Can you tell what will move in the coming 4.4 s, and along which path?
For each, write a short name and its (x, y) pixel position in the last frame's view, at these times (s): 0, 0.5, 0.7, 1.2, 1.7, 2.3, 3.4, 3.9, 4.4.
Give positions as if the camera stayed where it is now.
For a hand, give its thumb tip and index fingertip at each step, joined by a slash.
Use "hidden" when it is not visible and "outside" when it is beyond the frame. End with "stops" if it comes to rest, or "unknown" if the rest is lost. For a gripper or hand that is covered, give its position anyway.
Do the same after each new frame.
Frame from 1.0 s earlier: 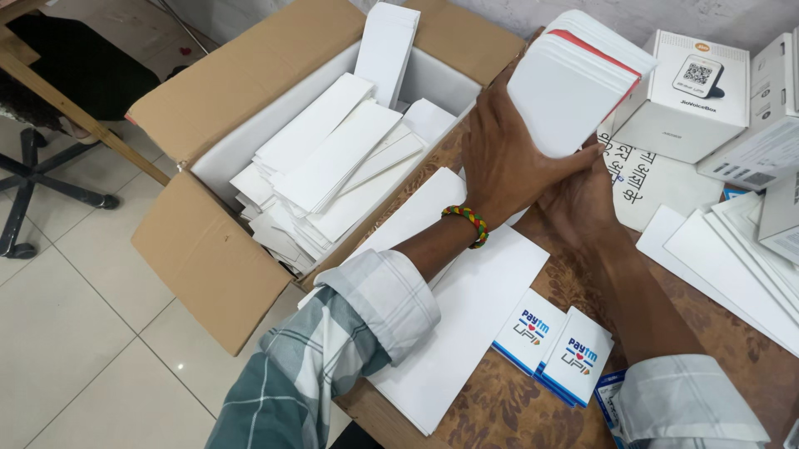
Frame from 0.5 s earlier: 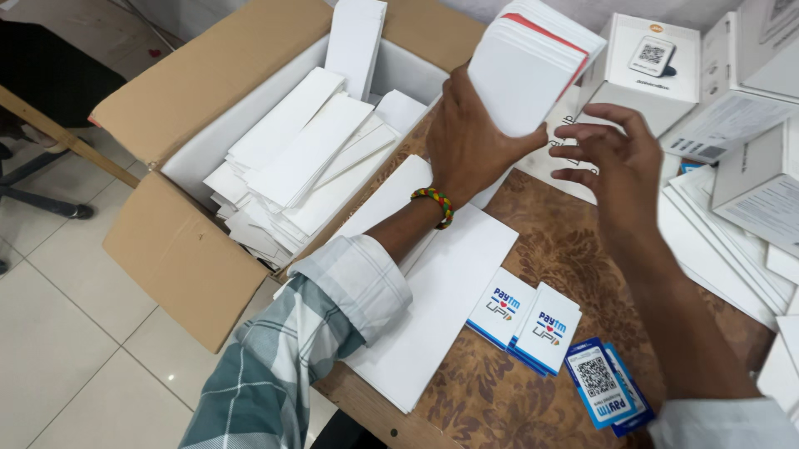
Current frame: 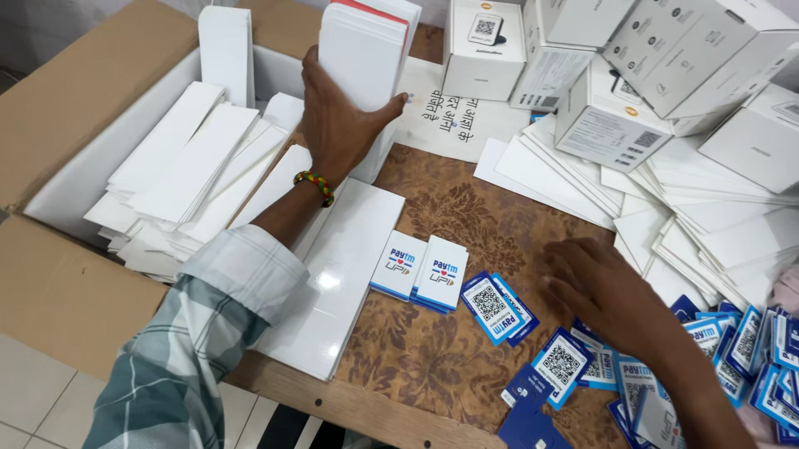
stack of long white sheets with a red one: (365, 72) (389, 67) (396, 140) stops
small stack of blue Paytm QR cards: (496, 309) (496, 309) (496, 309) (496, 309) (505, 298) (525, 290) (510, 280) stops
left hand: (404, 99)/(319, 45) (388, 94)/(311, 35) (394, 113)/(345, 47) (444, 299)/(488, 203) (434, 316)/(474, 249) (433, 325)/(477, 256) (476, 259)/(482, 235) (486, 273)/(490, 254) (490, 298)/(491, 279)
right hand: (546, 279)/(543, 248) (541, 294)/(557, 259) (542, 295)/(557, 259) (529, 314)/(551, 259) (520, 335)/(519, 291) (531, 328)/(540, 263) (494, 320)/(492, 290) (490, 309)/(492, 298) (505, 295)/(505, 289)

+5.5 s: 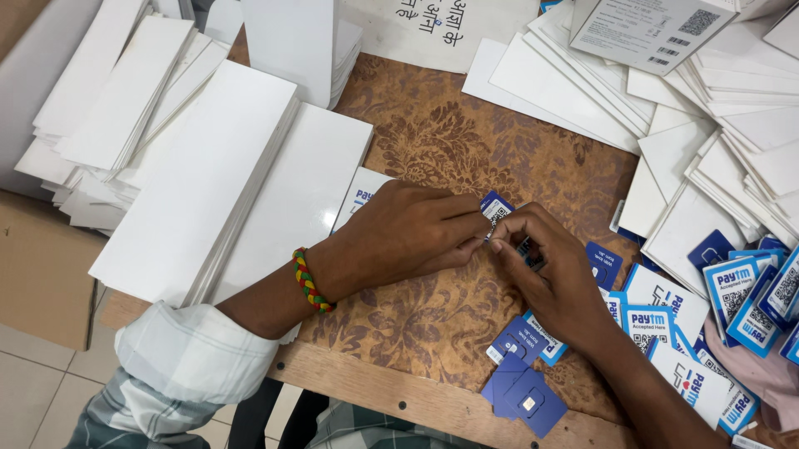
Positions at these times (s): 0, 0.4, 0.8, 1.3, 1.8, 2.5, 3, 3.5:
small stack of blue Paytm QR cards: (503, 224) (504, 223) (506, 222) (508, 227) (510, 225) (519, 233) stops
left hand: (474, 247)/(472, 230) (478, 247)/(471, 228) (478, 251)/(476, 230) (475, 246)/(473, 228) (481, 252)/(482, 231) (482, 250)/(468, 232) (475, 237)/(464, 223) (469, 238)/(454, 227)
right hand: (494, 245)/(496, 242) (493, 251)/(492, 228) (495, 251)/(492, 240) (504, 247)/(502, 239) (496, 256)/(496, 249) (509, 261)/(531, 200) (515, 275)/(520, 214) (513, 266)/(521, 216)

